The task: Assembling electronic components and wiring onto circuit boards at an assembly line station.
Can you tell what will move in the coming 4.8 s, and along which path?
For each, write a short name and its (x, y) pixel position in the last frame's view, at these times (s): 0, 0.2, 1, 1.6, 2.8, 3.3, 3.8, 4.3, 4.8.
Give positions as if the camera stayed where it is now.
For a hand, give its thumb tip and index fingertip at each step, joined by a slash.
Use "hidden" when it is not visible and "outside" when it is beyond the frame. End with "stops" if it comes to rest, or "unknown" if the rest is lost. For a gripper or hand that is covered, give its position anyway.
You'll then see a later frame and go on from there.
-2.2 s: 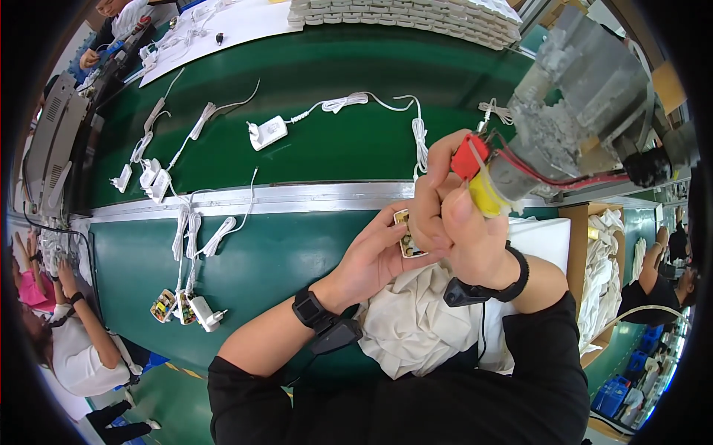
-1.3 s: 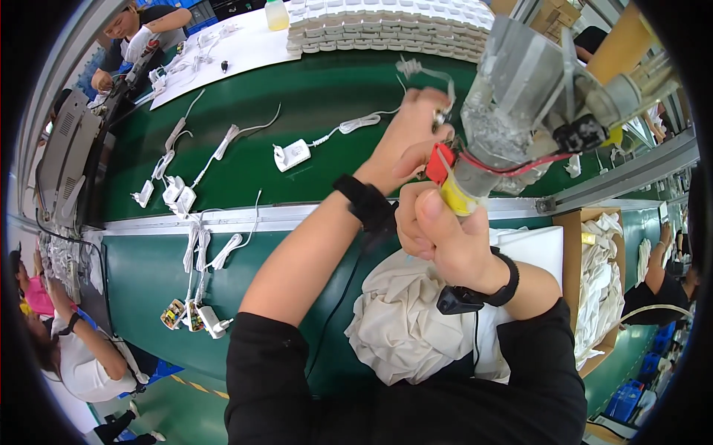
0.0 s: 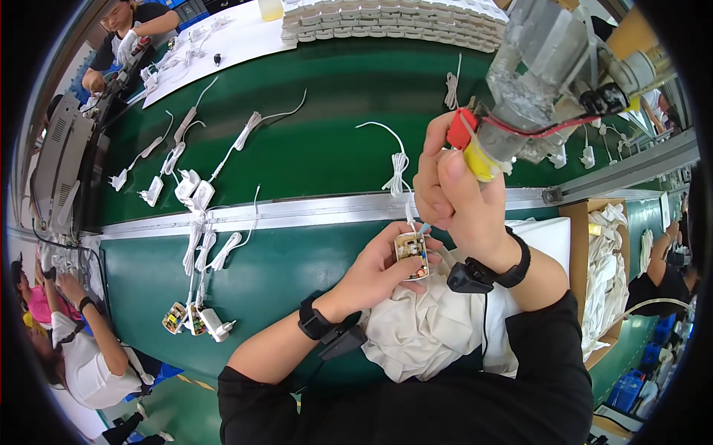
glue dispenser with red trigger: (492, 145) (486, 150) (459, 179) (412, 194) (374, 178) (367, 136) (335, 155) (274, 210) (245, 216)
white corded power adapter: (411, 256) (404, 257) (361, 248) (327, 259) (307, 142) (307, 142) hidden hidden hidden
white corded power adapter: (202, 197) (202, 197) (202, 197) (202, 197) (219, 174) (318, 286) (287, 281) (256, 274) (239, 278)
left hand: (422, 261)/(428, 230) (415, 260)/(423, 230) (382, 240)/(392, 217) (362, 236)/(385, 220) (237, 182)/(225, 172) (349, 274)/(364, 248) unknown
right hand: (449, 147)/(426, 139) (441, 154)/(420, 145) (413, 192)/(389, 169) (358, 221)/(347, 175) (288, 200)/(296, 175) (285, 144)/(295, 144) (265, 168)/(284, 158) (213, 228)/(253, 201) (188, 229)/(231, 195)

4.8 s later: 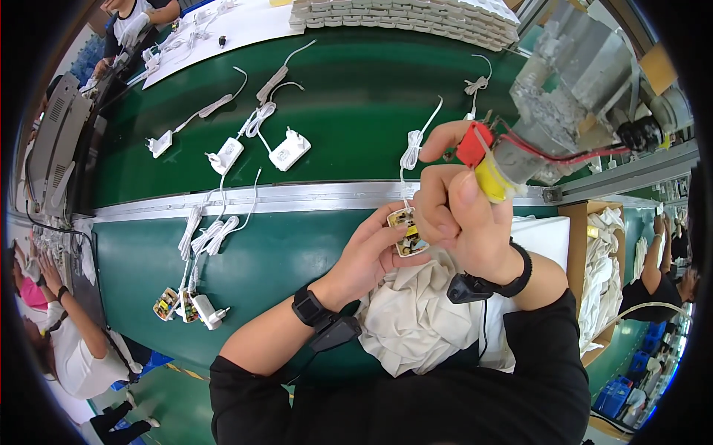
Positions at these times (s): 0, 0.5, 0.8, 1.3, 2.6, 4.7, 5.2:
glue dispenser with red trigger: (505, 168) (486, 173) (486, 168) (463, 171) (438, 140) (453, 160) (458, 153)
white corded power adapter: (408, 233) (393, 237) (375, 132) (359, 137) hidden hidden hidden
white corded power adapter: (290, 150) (290, 150) (290, 150) (306, 142) (361, 249) (337, 82) hidden
left hand: (403, 226)/(417, 205) (398, 229)/(416, 206) (407, 157)/(401, 129) (326, 135)/(301, 129) (379, 257)/(389, 225) (362, 76)/(359, 49) (431, 151)/(417, 114)
right hand: (472, 169)/(433, 153) (445, 189)/(407, 154) (435, 177)/(393, 157) (393, 182)/(368, 158) (381, 145)/(369, 137) (391, 167)/(364, 144) (376, 156)/(358, 141)

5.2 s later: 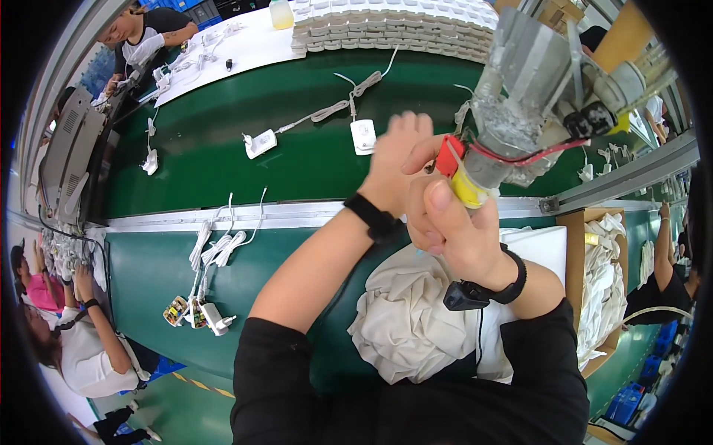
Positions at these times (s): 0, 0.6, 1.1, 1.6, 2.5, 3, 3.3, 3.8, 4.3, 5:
glue dispenser with red trigger: (477, 176) (489, 155) (483, 157) (483, 161) (473, 184) (468, 187) (477, 185) (480, 178) (499, 149) (490, 156)
white corded power adapter: (363, 136) (389, 189) (399, 247) (400, 246) (385, 236) (389, 237) hidden hidden hidden hidden
white corded power adapter: (261, 144) (261, 144) (261, 144) (261, 144) (261, 144) (261, 144) (261, 144) (330, 179) (411, 224) (415, 240)
left hand: (447, 170)/(436, 139) (374, 190)/(387, 183) (412, 258)/(423, 234) (412, 257)/(422, 233) (395, 235)/(410, 218) (399, 235)/(418, 220) (455, 183)/(460, 148) (385, 133)/(376, 112) (399, 220)/(410, 215) (423, 256)/(431, 233)
right hand: (434, 179)/(409, 167) (446, 150)/(422, 141) (442, 157)/(423, 149) (447, 159)/(421, 148) (438, 189)/(415, 171) (434, 200)/(408, 172) (438, 194)/(408, 173) (440, 184)/(417, 165) (459, 143)/(431, 139) (455, 154)/(431, 148)

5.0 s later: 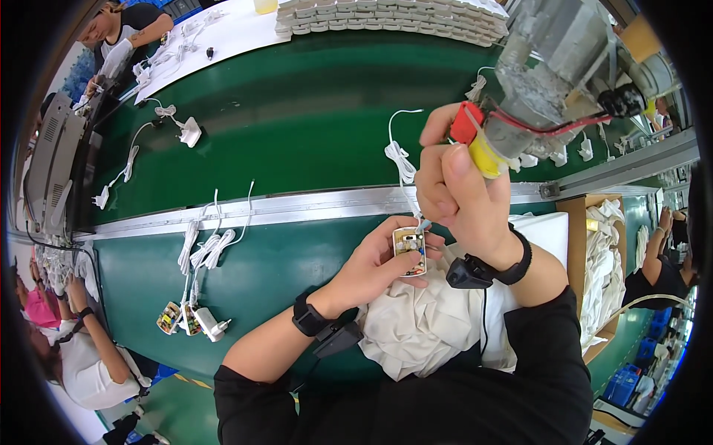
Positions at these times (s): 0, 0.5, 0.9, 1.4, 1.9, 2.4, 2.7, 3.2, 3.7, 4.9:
glue dispenser with red trigger: (498, 142) (493, 167) (497, 165) (490, 178) (506, 161) (494, 160) (496, 157) (512, 132) (504, 145) (514, 175)
white corded power adapter: (409, 251) (393, 238) (399, 237) (401, 245) (407, 163) (407, 129) (407, 129) (407, 129) (407, 129) hidden
white corded power adapter: (189, 132) (189, 132) (189, 132) (189, 132) (189, 132) (235, 117) (261, 110) (414, 240) (421, 248) (417, 238)
left hand: (421, 253)/(428, 226) (400, 230)/(410, 207) (397, 225)/(413, 207) (397, 229)/(422, 214) (419, 169)/(420, 148) (263, 100)/(235, 89) (280, 98)/(271, 102) (409, 231)/(413, 215) (426, 253)/(431, 226) (407, 229)/(421, 211)
right hand: (457, 141)/(426, 133) (456, 179)/(422, 153) (464, 166)/(425, 154) (449, 193)/(412, 159) (475, 167)/(420, 141) (447, 166)/(409, 146) (446, 164)/(409, 150) (472, 125)/(432, 120) (467, 142)/(435, 132) (479, 187)/(434, 155)

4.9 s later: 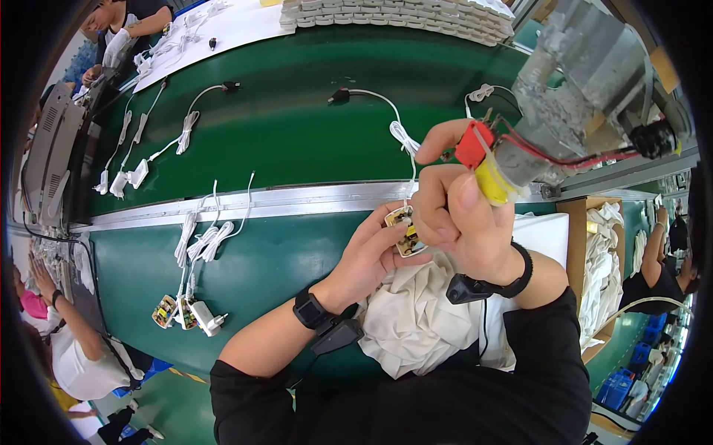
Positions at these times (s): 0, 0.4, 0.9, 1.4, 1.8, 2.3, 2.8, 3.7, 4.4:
glue dispenser with red trigger: (508, 170) (499, 178) (508, 172) (503, 171) (487, 167) (515, 130) (509, 139) (517, 163) (517, 170)
white corded power adapter: (405, 231) (406, 235) (409, 146) (410, 121) (410, 121) (410, 121) (410, 121) hidden hidden
white corded power adapter: (138, 174) (138, 174) (138, 174) (138, 174) (166, 156) (382, 216) (414, 250) (404, 235) (420, 234)
left hand: (402, 224)/(416, 206) (401, 224)/(425, 210) (428, 162)/(429, 129) (309, 103)/(301, 85) (175, 164)/(172, 147) (374, 193)/(392, 191) (422, 257)/(427, 222) (404, 236)/(414, 206) (406, 220)/(428, 211)
right hand: (469, 180)/(427, 148) (462, 197)/(418, 159) (470, 186)/(425, 161) (454, 178)/(419, 158) (429, 178)/(400, 157) (463, 122)/(425, 121) (465, 133)/(430, 130) (483, 172)/(438, 146) (487, 190)/(435, 155)

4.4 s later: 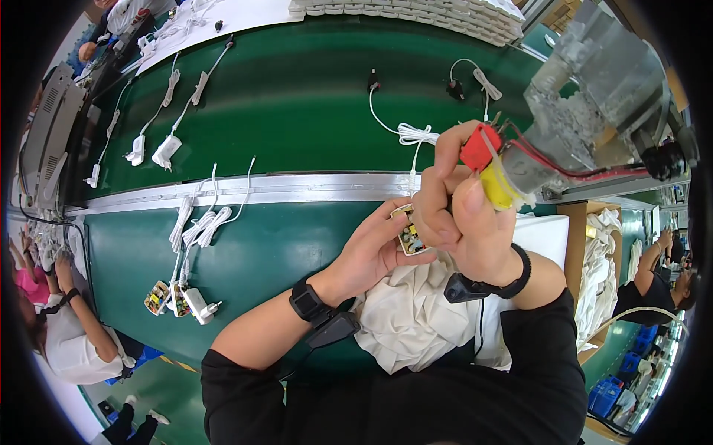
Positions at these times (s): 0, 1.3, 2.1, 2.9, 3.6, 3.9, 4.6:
glue dispenser with red trigger: (513, 175) (489, 176) (503, 149) (517, 129) (521, 162) (527, 156) (523, 161)
white corded power adapter: (411, 230) (397, 105) (397, 105) (397, 105) hidden hidden hidden
white corded power adapter: (167, 151) (169, 140) (303, 146) (408, 244) (393, 227) (397, 227) (409, 228)
left hand: (402, 212)/(424, 203) (185, 135)/(176, 122) (341, 131)/(338, 139) (414, 253)/(423, 220) (397, 230)/(407, 199) (396, 226)/(409, 201) (403, 214)/(421, 196)
right hand: (479, 193)/(432, 152) (425, 189)/(396, 153) (437, 142)/(394, 127) (472, 120)/(434, 115) (477, 174)/(438, 147) (488, 159)/(440, 137) (490, 166)/(430, 138)

